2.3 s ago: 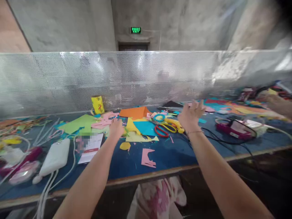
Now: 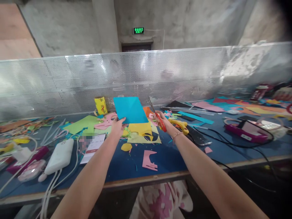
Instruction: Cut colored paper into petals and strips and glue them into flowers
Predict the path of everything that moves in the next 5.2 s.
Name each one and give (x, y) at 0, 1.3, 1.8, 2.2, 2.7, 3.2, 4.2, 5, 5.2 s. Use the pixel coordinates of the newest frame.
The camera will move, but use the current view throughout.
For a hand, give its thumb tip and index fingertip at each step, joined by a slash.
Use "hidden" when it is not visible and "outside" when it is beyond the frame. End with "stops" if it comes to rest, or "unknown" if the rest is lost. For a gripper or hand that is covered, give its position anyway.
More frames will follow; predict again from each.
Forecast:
blue paper sheet: (130, 110) (148, 121) (140, 124) (137, 120) (129, 121) (126, 124) (137, 107) (117, 106) (110, 103)
red-handled scissors: (157, 116) (161, 113) (158, 114) (158, 115) (160, 119) (158, 121) (157, 120) (149, 125) (146, 125)
left hand: (126, 117)/(123, 115) (136, 118)/(137, 121) (136, 121)/(135, 120) (129, 119)/(127, 121) (118, 116)/(120, 117) (123, 112)/(116, 110) (140, 118)/(142, 127) (130, 116)/(128, 117) (125, 112)/(124, 113)
right hand: (153, 115)/(155, 112) (155, 114)/(159, 110) (152, 116)/(158, 111) (151, 116)/(156, 112) (153, 118)/(156, 114) (150, 122)/(151, 118) (149, 119)/(154, 118) (141, 124)/(145, 121) (139, 125)/(142, 123)

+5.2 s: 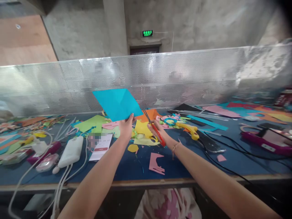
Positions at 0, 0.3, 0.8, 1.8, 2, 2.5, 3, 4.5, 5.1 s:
blue paper sheet: (119, 104) (120, 103) (123, 104) (123, 103) (124, 103) (126, 103) (130, 104) (136, 108) (132, 106)
left hand: (133, 114)/(132, 114) (135, 114)/(136, 116) (136, 114)/(135, 116) (137, 115)/(136, 118) (139, 116)/(138, 119) (138, 116)/(139, 120) (139, 117)/(140, 120) (145, 120)/(143, 124) (137, 115)/(132, 113)
right hand: (147, 127)/(149, 125) (145, 128)/(145, 127) (145, 127)/(146, 128) (146, 125)/(147, 129) (146, 124)/(147, 128) (148, 124)/(147, 129) (148, 123)/(147, 128) stops

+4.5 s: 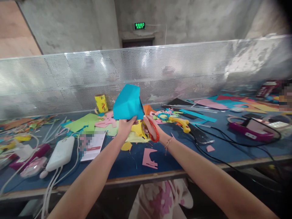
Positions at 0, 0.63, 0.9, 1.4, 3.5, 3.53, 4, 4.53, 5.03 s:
blue paper sheet: (128, 103) (123, 102) (127, 101) (128, 101) (139, 106) (139, 106) (142, 108) (106, 121) (105, 123)
red-handled scissors: (148, 120) (147, 120) (148, 119) (149, 119) hidden hidden hidden (159, 122) (142, 124)
left hand: (137, 116)/(136, 120) (129, 111)/(124, 110) (131, 112)/(128, 111) (132, 113)/(129, 112) (141, 119)/(137, 121) (141, 119)/(137, 121) (143, 121)/(139, 121) (119, 117)/(119, 115) (122, 118)/(121, 117)

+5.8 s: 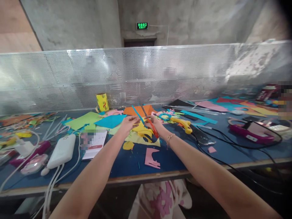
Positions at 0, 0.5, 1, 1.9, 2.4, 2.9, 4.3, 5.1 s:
red-handled scissors: (150, 122) (148, 122) (150, 123) (150, 125) (158, 128) hidden (166, 130) (166, 130)
narrow blue paper strip: (139, 115) (136, 114) (132, 113) (138, 112) (136, 117) (136, 120) (143, 120) (141, 120)
left hand: (141, 117)/(139, 119) (140, 116)/(138, 117) (132, 114)/(132, 115) (136, 119)/(138, 120) (137, 119)/(136, 117) (138, 119)/(136, 116) (143, 122)/(140, 118) (143, 123)/(141, 118)
right hand: (143, 123)/(145, 120) (141, 124)/(143, 120) (146, 126)/(148, 123) (144, 127)/(145, 125) (158, 128)/(157, 124) (151, 123)/(151, 122) (147, 119)/(145, 119) (144, 120)/(143, 121)

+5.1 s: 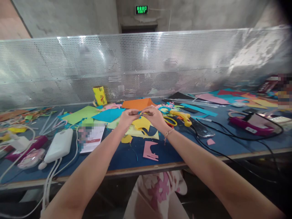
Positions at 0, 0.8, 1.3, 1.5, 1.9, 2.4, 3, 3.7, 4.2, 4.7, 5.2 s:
narrow blue paper strip: (140, 113) (139, 115) (128, 112) (128, 112) (130, 114) (131, 115) (131, 114) (132, 113) (134, 112) stops
left hand: (141, 116)/(139, 111) (139, 118)/(140, 115) (127, 115)/(127, 114) (128, 116)/(128, 115) (130, 119)/(129, 116) (131, 118)/(130, 116) (131, 117)/(132, 114) (134, 116)/(134, 115) (134, 114)/(133, 112) (134, 114)/(133, 112) (135, 113)/(133, 110)
right hand: (143, 114)/(141, 114) (141, 118)/(142, 112) (129, 117)/(128, 111) (130, 119)/(129, 112) (132, 119)/(131, 112) (131, 120)/(133, 113) (132, 117)/(133, 115) (132, 116)/(132, 115) (132, 115)/(133, 114) (134, 117)/(134, 113) (134, 115)/(136, 112)

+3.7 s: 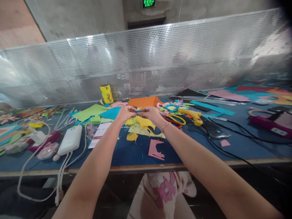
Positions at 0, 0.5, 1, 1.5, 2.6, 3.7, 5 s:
left hand: (140, 114)/(139, 113) (139, 112)/(138, 110) (140, 112)/(139, 110) (140, 110)/(138, 108) (140, 107)/(139, 106) (141, 108)/(140, 108) (141, 111)/(140, 113)
right hand: (137, 113)/(138, 113) (138, 113)/(139, 112) (139, 115)/(139, 111) (140, 113)/(141, 110) (140, 108)/(142, 107) (140, 108)/(142, 107) (140, 110)/(141, 111)

